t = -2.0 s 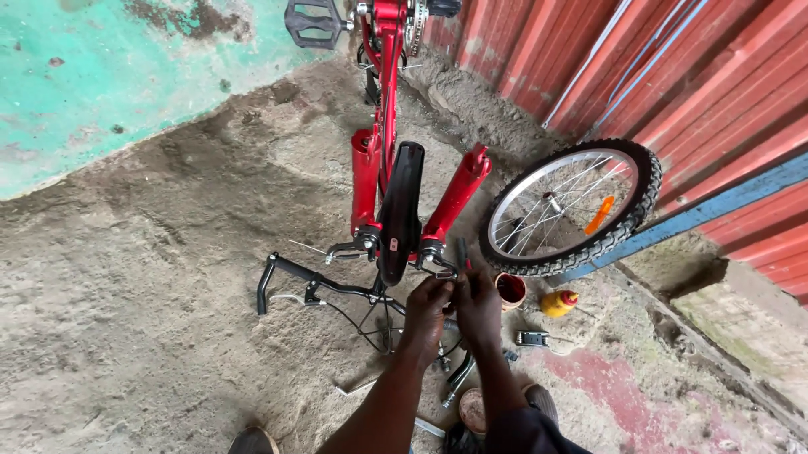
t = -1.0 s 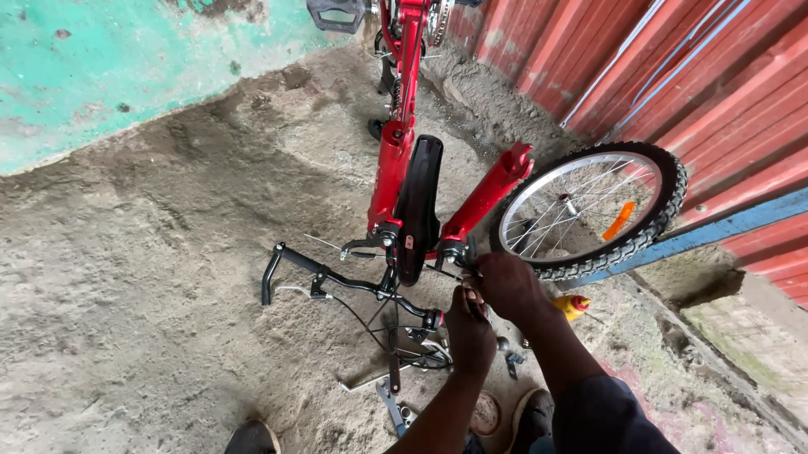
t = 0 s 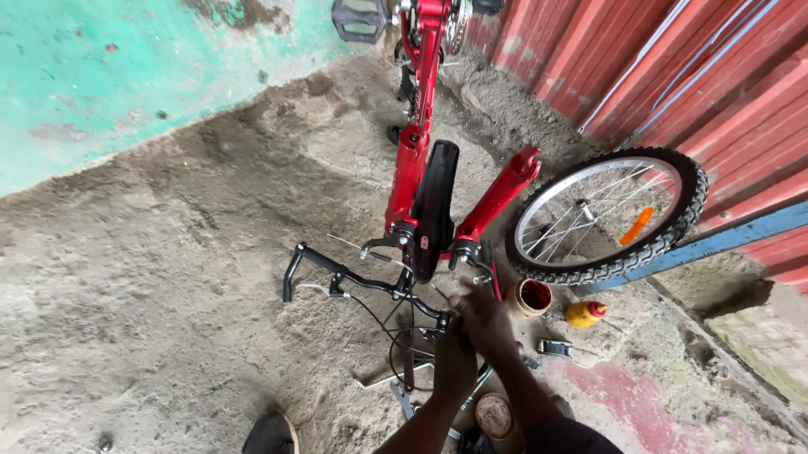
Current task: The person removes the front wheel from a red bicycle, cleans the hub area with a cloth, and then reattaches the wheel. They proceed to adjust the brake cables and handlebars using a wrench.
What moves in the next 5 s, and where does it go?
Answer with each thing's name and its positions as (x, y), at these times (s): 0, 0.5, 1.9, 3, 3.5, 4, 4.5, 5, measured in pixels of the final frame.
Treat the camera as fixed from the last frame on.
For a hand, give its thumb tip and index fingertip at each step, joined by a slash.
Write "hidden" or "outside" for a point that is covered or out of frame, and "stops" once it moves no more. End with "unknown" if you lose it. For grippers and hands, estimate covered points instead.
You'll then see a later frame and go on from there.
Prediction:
brake cable with black housing: (442, 298) (415, 315) (400, 313) (438, 289) (438, 242) (438, 242) (393, 288) (358, 306)
left hand: (464, 334)/(473, 338) (411, 283)/(423, 277) (388, 249)/(384, 256) (407, 291)/(415, 298) (372, 283)/(364, 273) (395, 338)/(380, 326) (406, 309)/(411, 320) (332, 329)/(290, 343)
right hand: (454, 298)/(458, 288) (431, 321)/(423, 331) (414, 292)/(414, 301) (470, 337)/(466, 314) (462, 325)/(462, 326) (457, 345)/(456, 326) (472, 350)/(465, 320) (471, 372)/(466, 320)

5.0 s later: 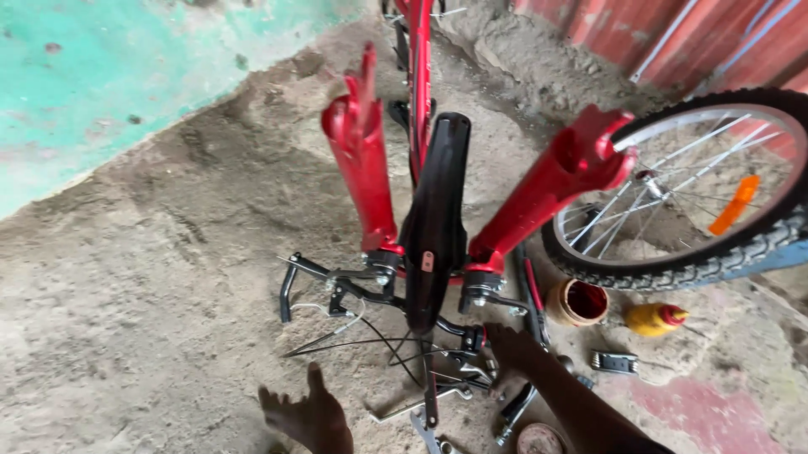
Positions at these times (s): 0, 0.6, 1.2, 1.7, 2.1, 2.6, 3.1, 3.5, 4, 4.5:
brake cable with black housing: (331, 347) (331, 347) (311, 346) (310, 348) (310, 350) (312, 347) (315, 343) (312, 351) (316, 358) (315, 366)
left hand: (317, 367)/(269, 386) (346, 348)/(317, 333) (369, 304)/(386, 306) (370, 307)/(375, 307) (370, 306)/(377, 310) (372, 308)/(379, 309) (365, 308)/(377, 307) (366, 307)/(379, 307) (376, 313)/(386, 314) (367, 323)/(380, 325)
right hand: (497, 393)/(487, 328) (495, 385)/(485, 332) (488, 392)/(481, 332) (486, 390)/(481, 332) (485, 389)/(484, 329) (488, 390)/(485, 332) (490, 385)/(484, 333) (492, 378)/(483, 329) (486, 386)/(484, 329) (486, 361)/(485, 334)

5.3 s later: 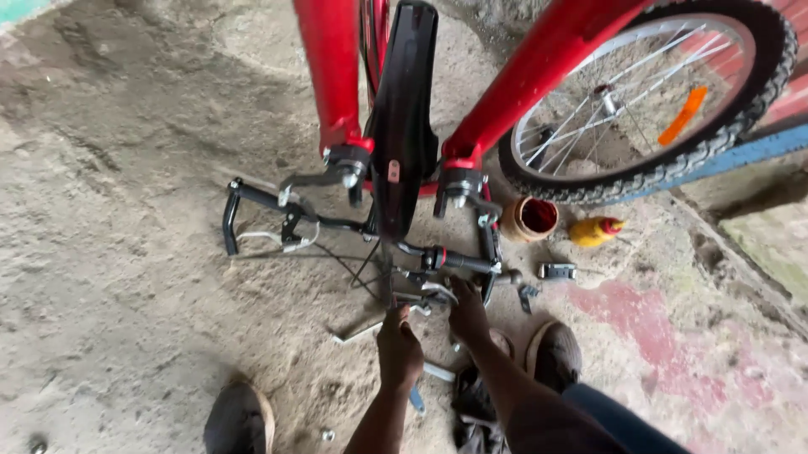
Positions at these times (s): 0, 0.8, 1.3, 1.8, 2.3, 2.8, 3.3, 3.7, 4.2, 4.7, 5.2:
brake cable with black housing: (297, 255) (297, 255) (297, 255) (322, 255) (304, 248) (313, 259) (313, 252) (309, 252) (311, 253) (317, 254) (305, 261)
curved silver brake cable guide tube: (311, 237) (311, 237) (311, 237) (302, 227) hidden hidden hidden hidden hidden (276, 242) (276, 249)
small metal socket wrench: hidden (443, 314) (426, 315) (352, 318) (299, 201) (298, 199) (286, 199) (290, 199) (287, 205) (303, 202) (302, 222)
left hand: (401, 328)/(408, 308) (404, 286)/(406, 284) (423, 300)/(424, 298) (283, 269)/(287, 275) (266, 167)/(267, 158) (274, 163)/(308, 164) (277, 162)/(313, 173) (278, 159)/(311, 175) (278, 161)/(313, 174) (285, 165)/(314, 173) (284, 167)/(308, 187)
right hand: (454, 299)/(452, 279) (449, 314)/(448, 304) (419, 333)/(437, 301) (337, 327)/(325, 333) (294, 200)/(287, 220) (303, 203)/(296, 223) (285, 206)/(294, 234) (290, 207)/(294, 240) (286, 209)/(291, 246) (300, 201)/(325, 239) (309, 248)/(329, 258)

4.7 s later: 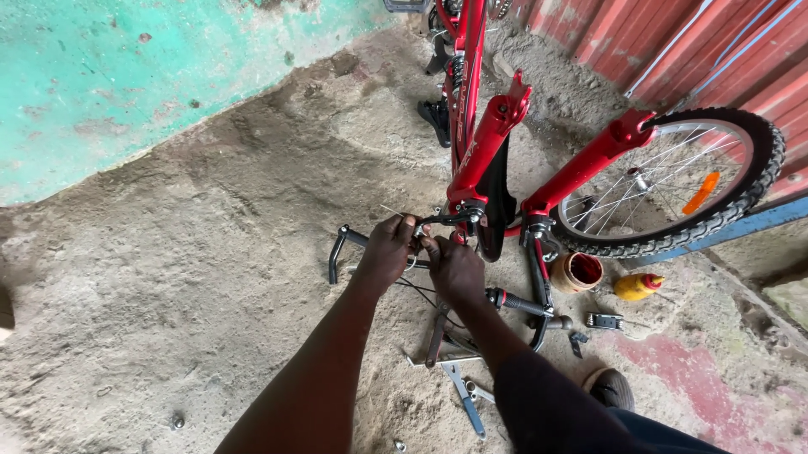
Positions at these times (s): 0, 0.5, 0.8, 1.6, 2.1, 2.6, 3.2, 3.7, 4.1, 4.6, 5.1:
brake cable with black housing: (410, 285) (403, 288) (408, 286) (399, 282) (417, 291) (412, 289) (414, 294) (416, 298) (364, 292) (378, 330) (440, 288)
curved silver brake cable guide tube: (410, 262) (411, 264) (411, 266) hidden hidden hidden hidden hidden (409, 239) hidden hidden
small metal socket wrench: (423, 240) (421, 253) (462, 257) (454, 272) (441, 274) (472, 270) (471, 365) (451, 370) (436, 351) (576, 263) (471, 290)
left hand: (410, 216)/(424, 223) (414, 217)/(422, 231) (408, 215)/(414, 224) (408, 218)/(415, 229) (418, 240)/(422, 242) (407, 232)/(411, 240) (410, 232)/(405, 237) (413, 248)/(398, 230) (416, 257)/(421, 266) (434, 283)/(447, 286) (422, 256)/(441, 239)
right hand: (424, 238)/(433, 265) (425, 269)/(435, 278) (455, 261)/(442, 259) (444, 250)/(429, 249) (428, 283)/(434, 288) (454, 281)/(456, 290) (471, 345)/(467, 361) (477, 361)/(463, 363) (457, 340)/(442, 345) (572, 255)/(528, 252) (446, 296)/(445, 278)

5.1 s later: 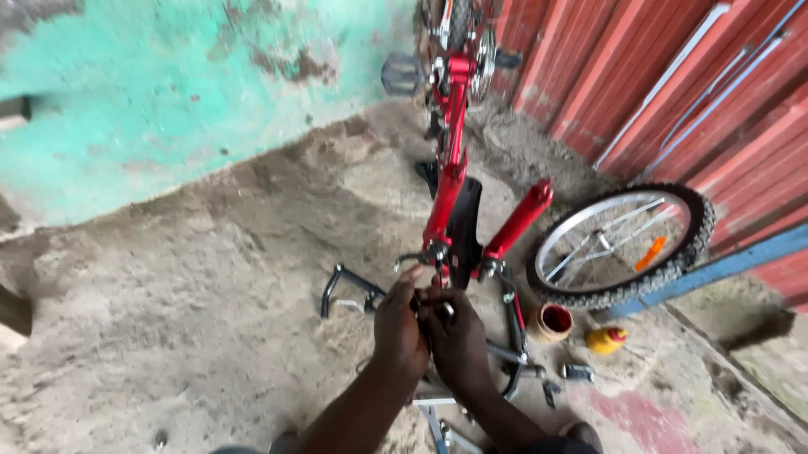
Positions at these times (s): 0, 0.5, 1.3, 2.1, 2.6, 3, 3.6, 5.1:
brake cable with black housing: (423, 315) (405, 356) (456, 289) (409, 321) (544, 331) (494, 278) (488, 279) (475, 272)
curved silver brake cable guide tube: hidden hidden hidden hidden hidden (477, 318) (454, 285) (420, 240)
small metal socket wrench: (444, 309) (455, 316) (510, 285) (448, 345) (593, 291) (535, 273) (522, 288) (507, 304)
left hand: (406, 278)/(423, 266) (356, 241)/(367, 232) (457, 295)/(462, 311) (352, 236)/(360, 249) (430, 256)/(432, 259) (503, 319)/(490, 331) (483, 295)/(476, 297) (454, 240)/(458, 240)
right hand: (424, 312)/(424, 298) (431, 323)/(431, 324) (475, 286)/(459, 283) (427, 349)/(433, 359) (580, 274)/(558, 295) (512, 265)/(493, 274) (487, 285)/(480, 284) (477, 277)/(469, 284)

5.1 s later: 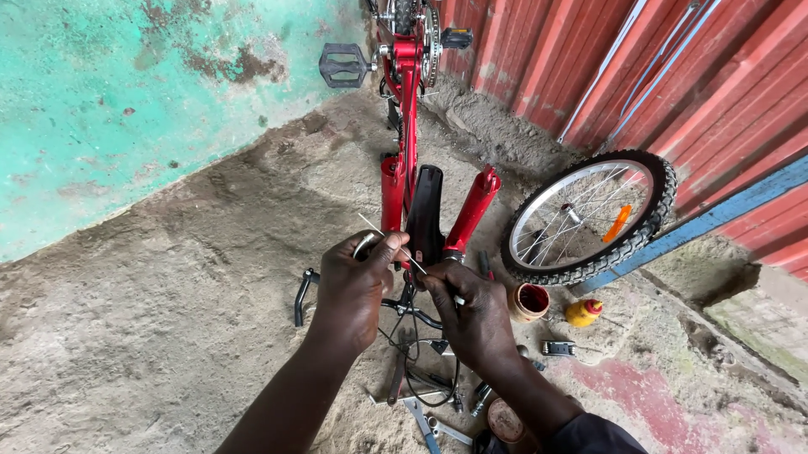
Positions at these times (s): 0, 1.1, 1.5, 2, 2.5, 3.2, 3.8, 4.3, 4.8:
curved silver brake cable guide tube: (362, 245) (340, 240) (347, 243) (345, 237) (342, 241) (344, 243) (353, 246) (376, 243) (366, 239)
small metal socket wrench: (458, 300) (446, 310) (440, 315) (454, 292) (447, 304) (446, 311) (442, 316) (432, 310) (465, 295)
left hand: (397, 240)/(403, 239) (374, 230)/(375, 233) (378, 238)/(381, 238) (375, 230)/(376, 237) (372, 235)/(375, 238) (371, 237)/(374, 239) (376, 238)/(377, 243) (398, 238)/(402, 238) (396, 235)/(400, 226)
right hand: (425, 276)/(418, 284) (418, 282)/(417, 282) (419, 284)/(414, 284) (422, 278)/(413, 286) (422, 281)/(416, 281) (429, 282)/(421, 280) (427, 286)/(419, 286) (420, 288)/(420, 293) (441, 274)/(434, 275)

